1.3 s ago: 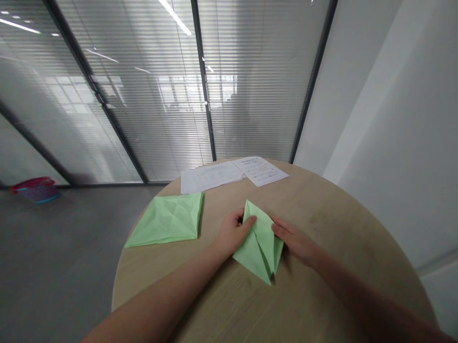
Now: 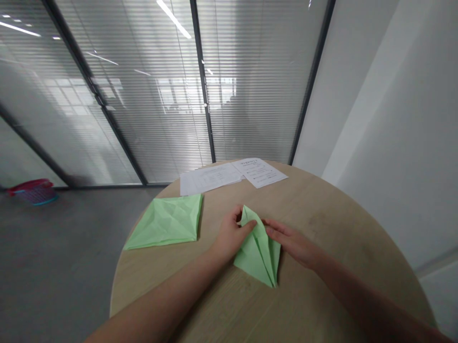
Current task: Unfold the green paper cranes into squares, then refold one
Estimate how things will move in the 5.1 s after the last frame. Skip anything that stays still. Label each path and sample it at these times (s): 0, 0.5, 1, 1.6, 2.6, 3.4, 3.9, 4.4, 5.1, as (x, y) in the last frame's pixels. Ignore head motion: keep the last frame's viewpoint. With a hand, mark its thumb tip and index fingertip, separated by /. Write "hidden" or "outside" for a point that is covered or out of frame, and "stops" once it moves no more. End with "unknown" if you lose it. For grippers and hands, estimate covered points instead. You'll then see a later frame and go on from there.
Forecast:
green paper crane: (258, 248) (259, 257) (260, 254) (258, 252) (264, 239) (260, 234) (255, 230) (261, 226) (260, 229)
left hand: (255, 223)/(251, 220) (257, 232)/(257, 214) (251, 215)/(255, 218) (253, 213)/(257, 225) (262, 226)/(259, 234) (258, 225)/(256, 228) (256, 220)/(254, 224) (260, 221)/(263, 222) (261, 222)/(261, 224)
right hand: (264, 229)/(253, 225) (265, 226)/(253, 229) (261, 241)/(251, 228) (260, 241)/(252, 234) (263, 229)/(262, 230) (262, 232)/(262, 230) (262, 231)/(256, 226) (266, 233)/(257, 224) (266, 225)/(273, 228)

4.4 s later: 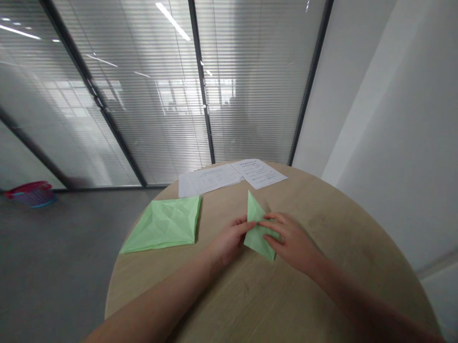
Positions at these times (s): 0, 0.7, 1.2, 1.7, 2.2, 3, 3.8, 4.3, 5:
green paper crane: (260, 229) (259, 232) (257, 231) (259, 236) (256, 236) (256, 238) (262, 232) (266, 231) (266, 232)
left hand: (259, 223)/(262, 225) (260, 224)/(260, 226) (259, 224)/(259, 225) (259, 227)/(260, 227) (260, 229)/(258, 230) (262, 229)/(261, 231) (260, 229)/(256, 214) (253, 228)/(264, 227) (262, 237)/(263, 240)
right hand: (265, 235)/(257, 226) (266, 227)/(272, 230) (280, 219)/(268, 228) (273, 234)/(266, 230) (274, 234)/(268, 242) (263, 237)/(260, 230) (265, 229)/(268, 212) (268, 225)/(261, 223) (264, 231)/(260, 230)

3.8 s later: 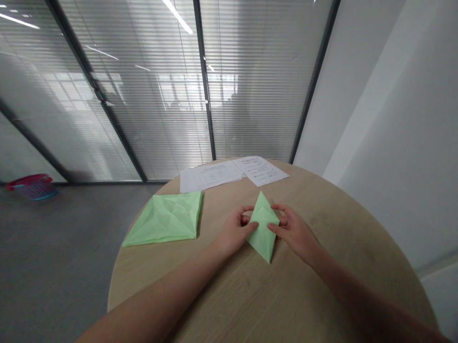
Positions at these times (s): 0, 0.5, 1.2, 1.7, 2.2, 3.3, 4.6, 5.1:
green paper crane: (263, 228) (267, 227) (267, 228) (264, 228) (267, 227) (282, 209) (274, 217) (272, 219)
left hand: (261, 225)/(257, 210) (254, 224)/(265, 223) (263, 233)/(264, 236) (258, 225)/(257, 206) (262, 222)/(257, 207) (265, 229)/(262, 214) (265, 219)/(266, 221) (264, 220)/(260, 234)
right hand: (266, 226)/(269, 208) (269, 221)/(262, 220) (265, 227)/(261, 226) (263, 227)/(259, 224) (262, 227)/(262, 229) (279, 209)/(278, 212) (265, 222)/(262, 222) (265, 220)/(265, 228)

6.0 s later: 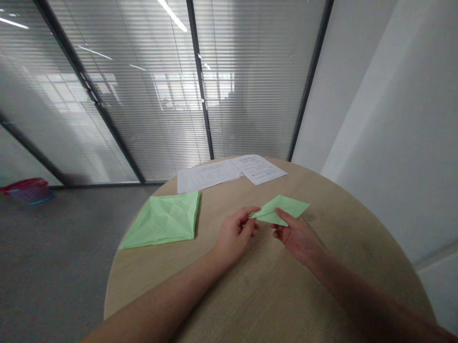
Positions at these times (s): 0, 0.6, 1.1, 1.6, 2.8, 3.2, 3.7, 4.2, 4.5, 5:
green paper crane: (280, 210) (280, 209) (280, 209) (281, 209) (262, 219) (262, 224) (262, 224) (260, 218) stops
left hand: (257, 219)/(260, 210) (251, 216)/(252, 213) (246, 214)/(248, 212) (264, 225)/(258, 242) (256, 218)/(255, 210) (260, 221)/(257, 212) (255, 221)/(258, 222) (255, 215)/(250, 206) (261, 222)/(258, 222) (259, 216)/(258, 229)
right hand: (272, 209)/(272, 209) (273, 209)/(273, 210) (274, 208)/(274, 210) (274, 210)/(275, 214) (264, 222)/(264, 206) (263, 223)/(260, 207) (266, 223)/(262, 223) (268, 218)/(264, 203) (264, 220)/(258, 224) (265, 218)/(259, 226)

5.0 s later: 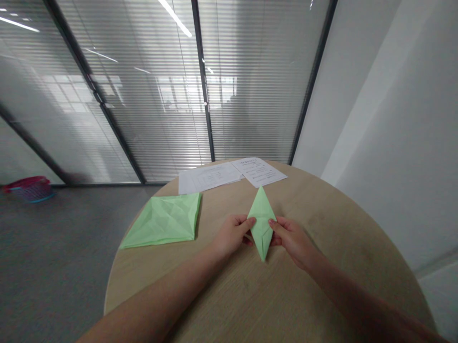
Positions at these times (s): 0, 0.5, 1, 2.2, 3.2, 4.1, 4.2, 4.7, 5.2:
green paper crane: (262, 222) (261, 220) (261, 220) (259, 215) (259, 219) (267, 224) (269, 224) (270, 224) (275, 222)
left hand: (259, 218)/(258, 232) (256, 215)/(256, 228) (255, 220)/(255, 215) (255, 222)/(251, 208) (248, 222)/(252, 206) (260, 230)/(268, 218) (254, 224)/(270, 222) (255, 221)/(268, 218) (262, 229)/(274, 218)
right hand: (266, 220)/(260, 228) (268, 218)/(260, 222) (270, 216)/(261, 220) (264, 226)/(263, 216) (268, 228)/(265, 207) (268, 220)/(267, 221) (270, 219)/(268, 220) (261, 229)/(268, 217) (266, 226)/(273, 212)

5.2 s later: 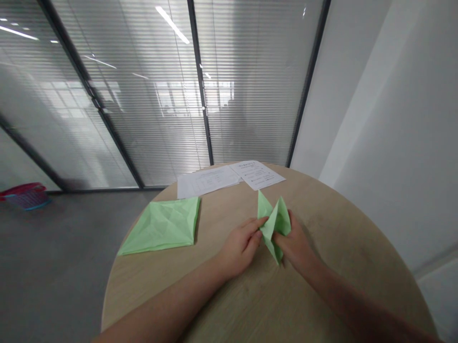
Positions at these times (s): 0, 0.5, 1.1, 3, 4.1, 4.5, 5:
green paper crane: (273, 225) (272, 225) (262, 228) (261, 234) (268, 246) (274, 250) (275, 247)
left hand: (261, 232)/(273, 221) (268, 241)/(270, 221) (245, 228)/(257, 217) (258, 222)/(255, 209) (265, 235)/(261, 245) (267, 236)/(258, 254) (267, 233)/(256, 252)
right hand: (265, 229)/(272, 214) (269, 224)/(277, 221) (265, 229)/(261, 220) unknown

